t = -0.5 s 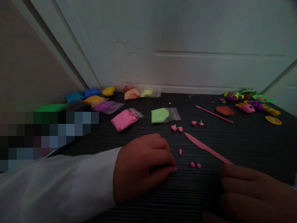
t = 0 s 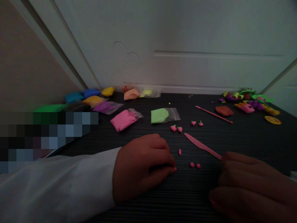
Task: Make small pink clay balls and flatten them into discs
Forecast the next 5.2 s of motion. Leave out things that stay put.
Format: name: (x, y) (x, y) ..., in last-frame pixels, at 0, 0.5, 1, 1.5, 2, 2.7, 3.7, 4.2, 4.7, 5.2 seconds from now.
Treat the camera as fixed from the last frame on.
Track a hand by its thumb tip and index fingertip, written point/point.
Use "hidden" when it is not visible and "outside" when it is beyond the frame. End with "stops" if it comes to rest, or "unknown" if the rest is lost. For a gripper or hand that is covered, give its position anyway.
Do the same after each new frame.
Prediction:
small pink clay ball: hidden (210, 199) (207, 188) (206, 184) (205, 187) (205, 185) (204, 183) (203, 182) (200, 190) (201, 191)

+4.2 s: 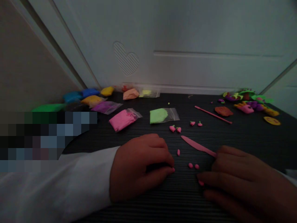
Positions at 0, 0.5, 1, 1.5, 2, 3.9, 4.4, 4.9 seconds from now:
small pink clay ball: (201, 183) (198, 192) (200, 193) (202, 195) (204, 196) (203, 168) stops
small oblong pink clay piece: (178, 152) (178, 152) (178, 152) (178, 152) (178, 152) (179, 155) (180, 155) (196, 182)
left hand: (172, 170)/(175, 171) (171, 170)/(175, 171) (171, 170)/(175, 171) (170, 170)/(175, 171) (172, 169)/(175, 171) (177, 156)/(181, 153) (179, 156)/(181, 154) (204, 202)/(198, 191)
right hand: (210, 188)/(202, 183) outside/(196, 194) (217, 215)/(199, 189) (215, 210)/(203, 196) (213, 203)/(204, 191) (207, 176)/(196, 163) (207, 170)/(196, 163) (214, 204)/(196, 198)

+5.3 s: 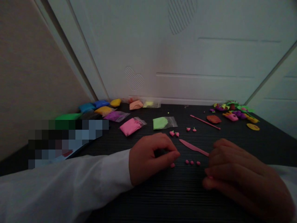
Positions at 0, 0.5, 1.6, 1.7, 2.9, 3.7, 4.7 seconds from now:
small oblong pink clay piece: (210, 177) (213, 176) (206, 176) hidden hidden (198, 183) hidden
right hand: (209, 187)/(208, 180) (211, 179)/(209, 175) (207, 184)/(205, 177) (205, 183)/(203, 178) (211, 211)/(193, 189) (211, 203)/(195, 185) (202, 185)/(198, 187)

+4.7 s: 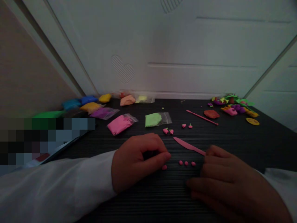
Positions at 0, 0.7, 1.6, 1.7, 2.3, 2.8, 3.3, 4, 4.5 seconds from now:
small oblong pink clay piece: hidden hidden (207, 163) (205, 163) (200, 163) stops
small pink clay lump: (164, 167) (164, 167) (164, 167) (164, 167) (164, 167) (164, 157) (164, 148) (159, 155) (161, 151)
left hand: (169, 155)/(167, 166) (169, 157)/(167, 166) (169, 156)/(166, 165) (169, 156)/(166, 165) (163, 174)/(173, 168) (167, 159)/(161, 163) (163, 150)/(171, 148) (164, 161)/(161, 158) (164, 156)/(166, 150)
right hand: (197, 191)/(192, 192) (207, 166)/(204, 166) (209, 168)/(205, 165) (207, 170)/(204, 165) (203, 174)/(197, 163) (205, 165)/(197, 158) (204, 165)/(195, 161) (204, 168)/(193, 157) (205, 168)/(192, 155)

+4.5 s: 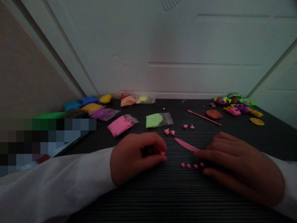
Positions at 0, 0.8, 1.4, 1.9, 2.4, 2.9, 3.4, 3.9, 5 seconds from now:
small pink clay lump: (162, 153) (170, 156) (168, 162) (178, 193) (199, 211) (207, 202) (205, 200) (193, 191) hidden
left hand: (165, 158)/(167, 152) (166, 158)/(181, 154) (169, 169)/(172, 165) (187, 215)/(176, 196) (190, 219)/(182, 194) (179, 171)/(178, 175) (177, 170)/(176, 178) (176, 167)/(174, 178) (175, 166)/(171, 178)
right hand: (208, 171)/(194, 157) (209, 168)/(196, 158) (210, 168)/(197, 158) (196, 214)/(184, 202) (197, 209)/(199, 209) (205, 193)/(206, 201) (200, 201)/(204, 197) (201, 208)/(190, 185) (204, 216)/(189, 198)

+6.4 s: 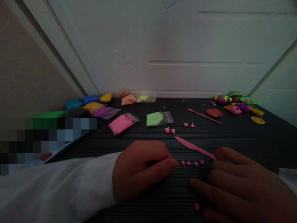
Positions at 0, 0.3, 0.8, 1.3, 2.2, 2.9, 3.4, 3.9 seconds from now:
small pink clay lump: (197, 207) (198, 210) (199, 199) (197, 201) (173, 157) (175, 156) (175, 160) (174, 162)
left hand: (175, 163)/(171, 177) (176, 163)/(171, 177) (176, 164)/(171, 176) (190, 196)/(188, 189) (172, 160)/(180, 157) (171, 160)/(181, 156) (172, 161)/(181, 158) (172, 162)/(179, 165)
right hand: (202, 204)/(193, 186) (202, 203)/(197, 204) (205, 195)/(197, 197) (200, 195)/(197, 198) (217, 168)/(203, 153) (216, 165)/(201, 155) (213, 167)/(199, 160) (212, 168)/(197, 166)

